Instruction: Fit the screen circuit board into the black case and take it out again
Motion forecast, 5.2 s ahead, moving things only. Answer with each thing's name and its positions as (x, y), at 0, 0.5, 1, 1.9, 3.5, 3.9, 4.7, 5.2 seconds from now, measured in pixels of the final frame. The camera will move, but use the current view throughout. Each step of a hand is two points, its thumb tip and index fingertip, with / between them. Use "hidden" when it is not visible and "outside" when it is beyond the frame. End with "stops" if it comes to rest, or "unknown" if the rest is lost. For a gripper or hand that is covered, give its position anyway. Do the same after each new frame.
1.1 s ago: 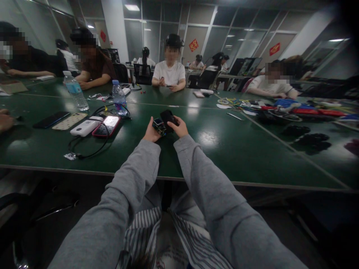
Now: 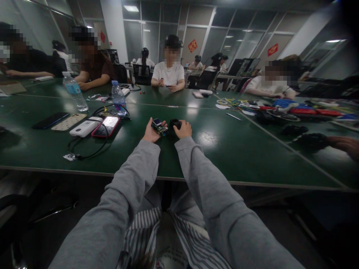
black plastic case: (175, 126) (175, 126) (166, 120) (161, 127) (168, 123) (167, 122) (160, 127) (161, 128)
left hand: (152, 117)/(161, 119) (151, 119)/(161, 120) (151, 119)/(163, 120) (159, 118)/(163, 119) (167, 124)/(165, 121) (167, 125)/(164, 120) (153, 116)/(166, 122) (155, 116)/(166, 122)
right hand: (174, 127)/(179, 122) (176, 129)/(178, 122) (166, 120)/(170, 116) (162, 123)/(166, 123) (170, 121)/(176, 123) (168, 122)/(175, 124) (161, 125)/(167, 125) (161, 126)/(165, 126)

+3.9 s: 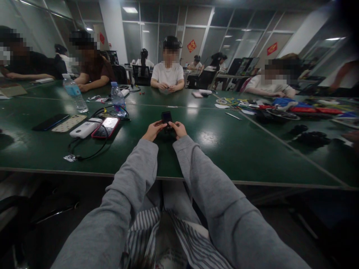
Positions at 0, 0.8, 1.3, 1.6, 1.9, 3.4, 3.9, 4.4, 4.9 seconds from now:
black plastic case: (167, 122) (160, 127) (161, 128) (161, 127) (160, 126) (158, 126) (160, 126) (159, 126) (164, 120)
left hand: (166, 125)/(164, 121) (153, 116)/(165, 122) (155, 117)/(166, 122) (155, 117)/(166, 122) (155, 117)/(166, 122) (154, 117)/(164, 118) (155, 117)/(165, 118) (155, 117)/(165, 119) (148, 117)/(161, 119)
right hand: (167, 122)/(174, 124) (161, 125)/(167, 125) (160, 126)/(164, 126) (156, 132)/(162, 125) (158, 132)/(162, 125) (157, 133)/(160, 123) (158, 133)/(162, 124) (158, 133)/(162, 124) (162, 126)/(168, 117)

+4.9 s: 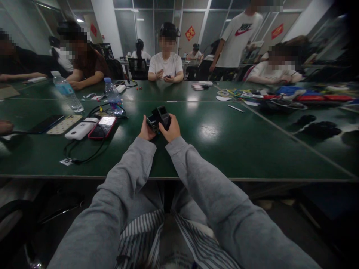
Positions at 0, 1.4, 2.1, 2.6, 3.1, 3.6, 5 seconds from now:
black plastic case: (162, 117) (171, 117) (157, 122) (158, 124) (159, 125) (159, 124) (165, 119)
left hand: (146, 115)/(159, 116) (148, 116)/(158, 116) (146, 113)/(158, 117) (154, 113)/(159, 116) (155, 116)/(161, 115) (155, 116)/(163, 114) (165, 121)/(163, 120)
right hand: (160, 123)/(167, 114) (170, 120)/(176, 112) (156, 128)/(160, 117) (156, 131)/(159, 118) (157, 123)/(161, 121) (158, 122)/(162, 122) (166, 119)/(173, 119)

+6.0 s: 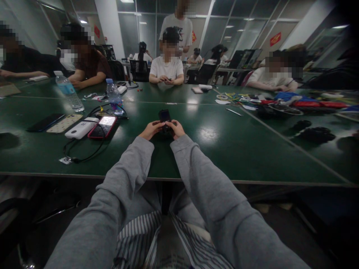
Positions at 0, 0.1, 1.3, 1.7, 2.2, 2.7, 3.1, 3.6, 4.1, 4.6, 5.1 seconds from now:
black plastic case: (165, 122) (165, 122) (163, 121) (163, 122) (158, 126) (157, 125) (165, 117) (173, 121) stops
left hand: (165, 123)/(163, 122) (165, 123)/(163, 122) (164, 122)/(161, 123) (164, 122)/(160, 123) (149, 112)/(163, 120) (149, 115)/(161, 119) (147, 116)/(159, 119) stops
right hand: (166, 121)/(172, 121) (166, 121)/(172, 122) (163, 123)/(171, 122) (164, 124)/(170, 123) (158, 127)/(164, 125) (154, 131)/(160, 123) (163, 123)/(169, 114) (173, 125)/(179, 117) (179, 120)/(183, 115) (173, 126)/(179, 118) (172, 126)/(178, 119)

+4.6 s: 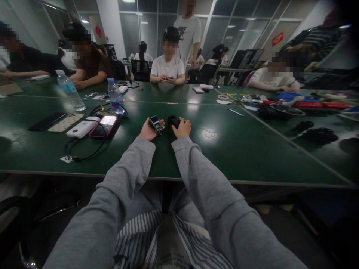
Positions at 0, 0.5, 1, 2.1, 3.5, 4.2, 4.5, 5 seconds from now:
black plastic case: (174, 123) (174, 122) (172, 116) (159, 126) (163, 124) (166, 121) (166, 121) (159, 126)
left hand: (150, 117)/(159, 118) (150, 118)/(159, 118) (149, 118)/(160, 118) (156, 116)/(162, 118) (159, 115)/(164, 118) (165, 124)/(163, 120) (162, 119)/(162, 118) (151, 114)/(164, 117)
right hand: (173, 126)/(180, 118) (173, 126)/(179, 118) (172, 120)/(177, 113) (158, 125)/(162, 120) (163, 122)/(169, 123) (166, 121)/(173, 121) (167, 120)/(174, 121) (159, 127)/(163, 125)

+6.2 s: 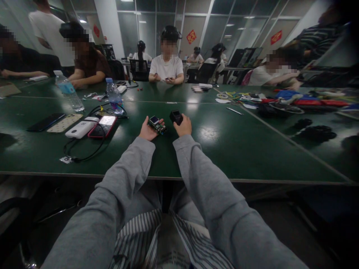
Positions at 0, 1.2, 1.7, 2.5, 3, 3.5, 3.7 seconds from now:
black plastic case: (176, 118) (160, 119) (158, 125) (160, 126) (163, 123) stops
left hand: (149, 116)/(159, 118) (149, 116)/(159, 118) (152, 114)/(160, 118) (155, 114)/(164, 116) (158, 115)/(163, 117) (164, 123)/(162, 119) (164, 123)/(162, 119)
right hand: (175, 123)/(181, 114) (161, 124)/(164, 113) (155, 127)/(159, 119) (158, 126)/(161, 125) (162, 121)/(166, 121) (165, 119)/(168, 120) (165, 119)/(168, 120)

